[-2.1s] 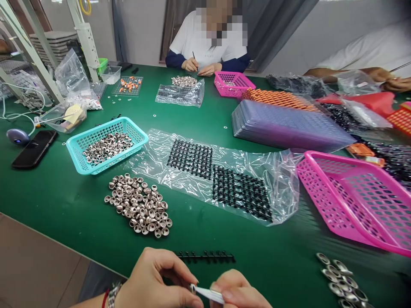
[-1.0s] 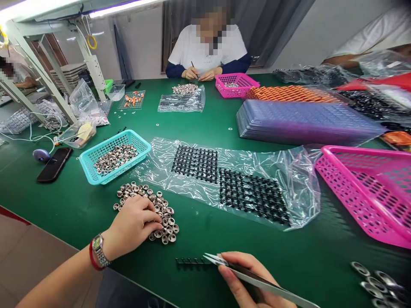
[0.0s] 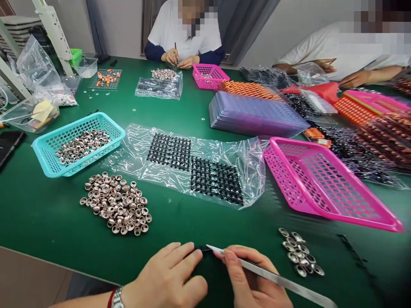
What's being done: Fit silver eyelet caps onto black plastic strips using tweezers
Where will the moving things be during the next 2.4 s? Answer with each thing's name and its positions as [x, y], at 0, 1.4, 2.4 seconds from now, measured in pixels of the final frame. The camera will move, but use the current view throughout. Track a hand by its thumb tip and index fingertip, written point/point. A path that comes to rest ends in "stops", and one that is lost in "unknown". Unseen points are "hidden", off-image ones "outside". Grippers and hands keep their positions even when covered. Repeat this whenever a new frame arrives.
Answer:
metal tweezers with white tips: [270, 276] [224, 293] [259, 268]
left hand: [201, 284]/[197, 286] [204, 288]/[203, 276] [168, 267]/[182, 278]
right hand: [226, 251]/[226, 255] [220, 274]/[202, 262] [221, 244]/[219, 251]

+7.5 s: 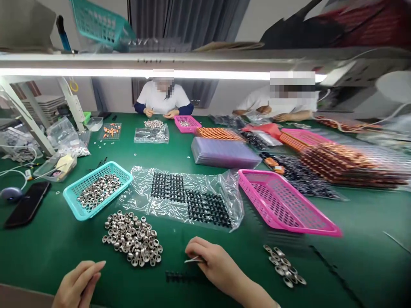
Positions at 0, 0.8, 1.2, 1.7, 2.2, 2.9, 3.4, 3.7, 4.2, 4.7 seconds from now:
metal tweezers with white tips: [195, 260] [210, 248] [213, 237] [221, 241] [216, 261] [216, 263] [220, 267] [205, 282] [220, 268] [218, 268]
right hand: [195, 251]/[187, 259] [189, 246]/[193, 251] [195, 236]/[198, 241] [198, 240]/[200, 244] [193, 255]/[193, 258] [191, 256]/[192, 260] [194, 257]/[194, 261] [194, 270]/[188, 272] [195, 260]/[194, 262] [192, 260]/[192, 263]

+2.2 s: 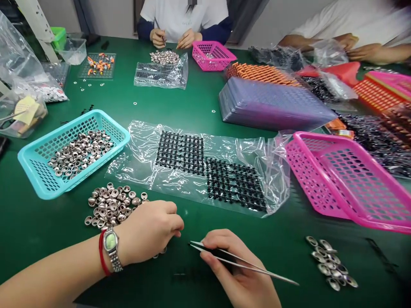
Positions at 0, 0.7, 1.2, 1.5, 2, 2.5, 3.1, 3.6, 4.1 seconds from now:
metal tweezers with white tips: [244, 264] [244, 267] [251, 274] [223, 290] [250, 275] [247, 275] [245, 271] [271, 281] outside
tiny black plastic piece: [189, 244] [189, 244] [189, 244] [189, 244] [189, 244] [189, 244] [189, 245] [197, 241] [187, 277]
left hand: [174, 228]/[173, 237] [176, 243]/[174, 251] [176, 241]/[174, 250] [175, 241]/[173, 250] [172, 236]/[168, 248] [173, 237]/[168, 249] [172, 236]/[168, 249] [197, 244]/[200, 240] [191, 303]/[186, 284]
right hand: [204, 247]/[205, 252] [202, 248]/[203, 254] [206, 250]/[206, 256] [205, 266]/[198, 272] [207, 253]/[206, 257] [203, 254]/[203, 258] [202, 250]/[203, 258] [220, 255]/[221, 262] outside

